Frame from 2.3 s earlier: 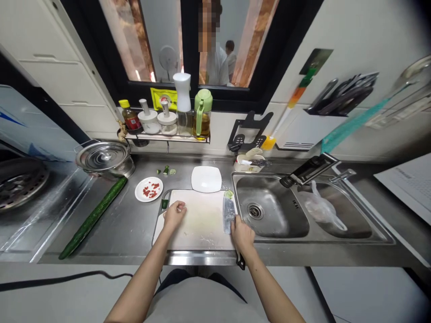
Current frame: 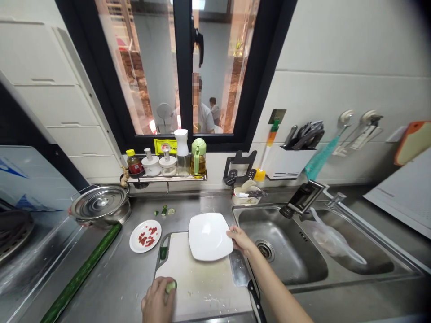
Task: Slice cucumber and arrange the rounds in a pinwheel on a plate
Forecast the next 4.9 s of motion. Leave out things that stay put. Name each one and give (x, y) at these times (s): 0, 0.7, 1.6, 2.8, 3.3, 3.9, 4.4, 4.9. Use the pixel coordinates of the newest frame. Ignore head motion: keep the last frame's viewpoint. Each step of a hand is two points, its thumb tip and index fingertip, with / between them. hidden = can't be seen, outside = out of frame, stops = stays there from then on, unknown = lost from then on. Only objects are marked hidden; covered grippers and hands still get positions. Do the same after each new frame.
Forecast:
white square plate: (210, 237) hidden (204, 273) stops
stack of cucumber slices: (171, 286) (171, 285) (183, 279) (169, 287) stops
thin cucumber slice: hidden hidden hidden (198, 274) (203, 260) (204, 264) (202, 248) (201, 247)
left hand: (170, 288)/(173, 281) (167, 285)/(171, 278) (182, 275)/(182, 273) (200, 272)/(198, 277) (207, 262)/(202, 265) (205, 260)/(201, 263) (201, 250)/(201, 252) (198, 251)/(198, 253)

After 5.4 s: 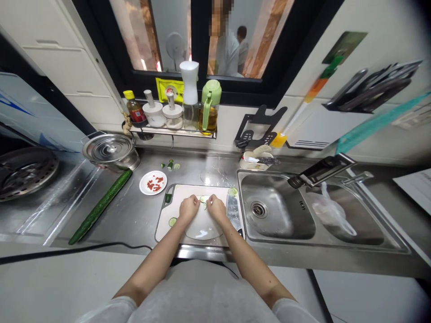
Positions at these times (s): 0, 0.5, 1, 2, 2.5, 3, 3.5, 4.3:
left hand: (197, 201)/(196, 202) (183, 209)/(185, 205) (182, 207)/(185, 202) (204, 220)/(207, 215) (204, 220)/(206, 214) (206, 221)/(207, 214) (205, 221)/(207, 213) (189, 214)/(189, 208)
right hand: (210, 201)/(211, 200) (224, 215)/(222, 212) (224, 216)/(222, 213) (206, 204)/(203, 198) (206, 203)/(203, 198) (205, 200)/(204, 191) (203, 201)/(202, 198) (209, 200)/(208, 193)

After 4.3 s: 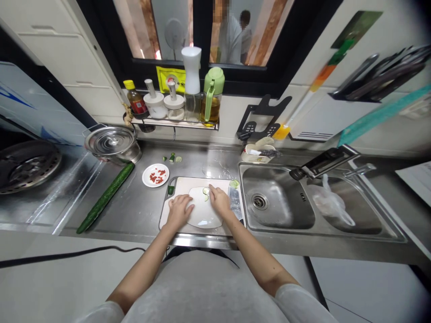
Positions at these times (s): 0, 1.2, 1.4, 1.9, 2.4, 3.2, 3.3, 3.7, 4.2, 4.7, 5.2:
thin cucumber slice: hidden hidden (175, 211) (193, 199) (201, 196) (204, 205) (204, 204) (205, 193) stops
left hand: (192, 205)/(192, 200) (174, 213)/(175, 214) (175, 212)/(175, 213) (195, 201)/(192, 196) (197, 192)/(201, 201) (206, 209)/(204, 199) (206, 208)/(204, 201) (202, 196)/(203, 194) (201, 195)/(202, 194) (200, 195)/(201, 193) (205, 193)/(203, 194)
right hand: (212, 192)/(210, 185) (215, 210)/(212, 206) (216, 210)/(212, 206) (196, 203)/(196, 201) (204, 197)/(203, 197) (206, 209)/(207, 212) (207, 208)/(209, 209) (210, 193)/(209, 193) (210, 192)/(209, 192) (210, 193)/(210, 190) (212, 190)/(213, 189)

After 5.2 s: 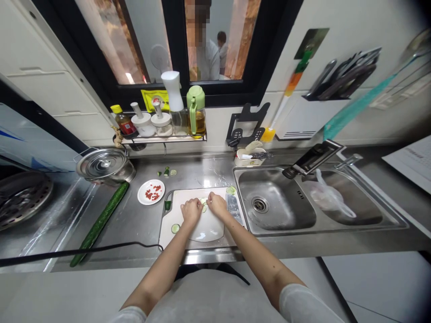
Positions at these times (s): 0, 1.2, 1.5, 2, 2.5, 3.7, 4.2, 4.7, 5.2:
thin cucumber slice: hidden hidden hidden hidden hidden (191, 228) (193, 222) (197, 219) (212, 222)
left hand: (202, 204)/(200, 205) (201, 204)/(199, 205) (190, 207)/(189, 207) (169, 226)/(168, 224) (173, 230)/(172, 226) (191, 228)/(189, 222) (188, 218)/(192, 219) (197, 220)/(193, 208) (212, 220)/(211, 210)
right hand: (209, 200)/(210, 199) (209, 208)/(207, 203) (214, 207)/(213, 202) (229, 216)/(227, 212) (227, 225)/(224, 220) (194, 225)/(194, 222) (198, 222)/(198, 221) (201, 222)/(202, 223) (217, 222)/(216, 225)

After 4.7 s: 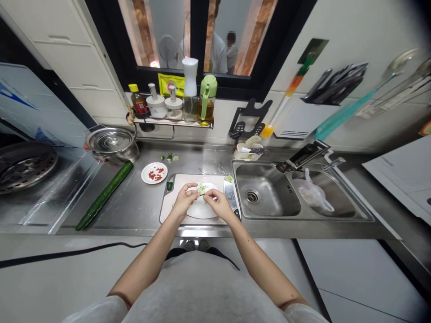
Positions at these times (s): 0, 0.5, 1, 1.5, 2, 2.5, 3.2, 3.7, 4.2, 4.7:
thin cucumber slice: (201, 193) (212, 201) stops
left hand: (201, 193)/(198, 185) (212, 199)/(211, 191) (211, 198)/(215, 193) (211, 197)/(214, 195) (211, 198)/(213, 195) (212, 197)/(212, 195) (212, 197)/(212, 195) (196, 197)/(197, 194) (171, 207)/(170, 205) (174, 207)/(174, 206)
right hand: (205, 196)/(205, 197) (216, 202)/(215, 204) (217, 200)/(218, 202) (216, 205)/(214, 201) (216, 205)/(215, 200) (217, 205)/(215, 200) (217, 205)/(215, 201) (218, 201)/(217, 198) (230, 199)/(229, 196) (226, 202)/(224, 199)

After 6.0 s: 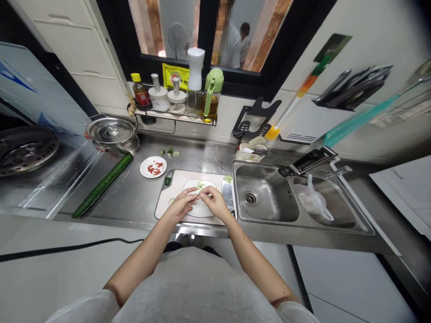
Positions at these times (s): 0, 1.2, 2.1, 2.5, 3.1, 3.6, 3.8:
thin cucumber slice: (198, 195) (211, 191) (212, 194) stops
left hand: (198, 194)/(198, 188) (208, 193)/(209, 190) (209, 197)/(209, 198) (208, 196)/(208, 197) stops
right hand: (201, 194)/(200, 195) (214, 193)/(212, 193) (215, 195)/(214, 195) (214, 196)/(214, 194) (218, 193)/(219, 192) (217, 196)/(218, 195) (221, 191)/(222, 191)

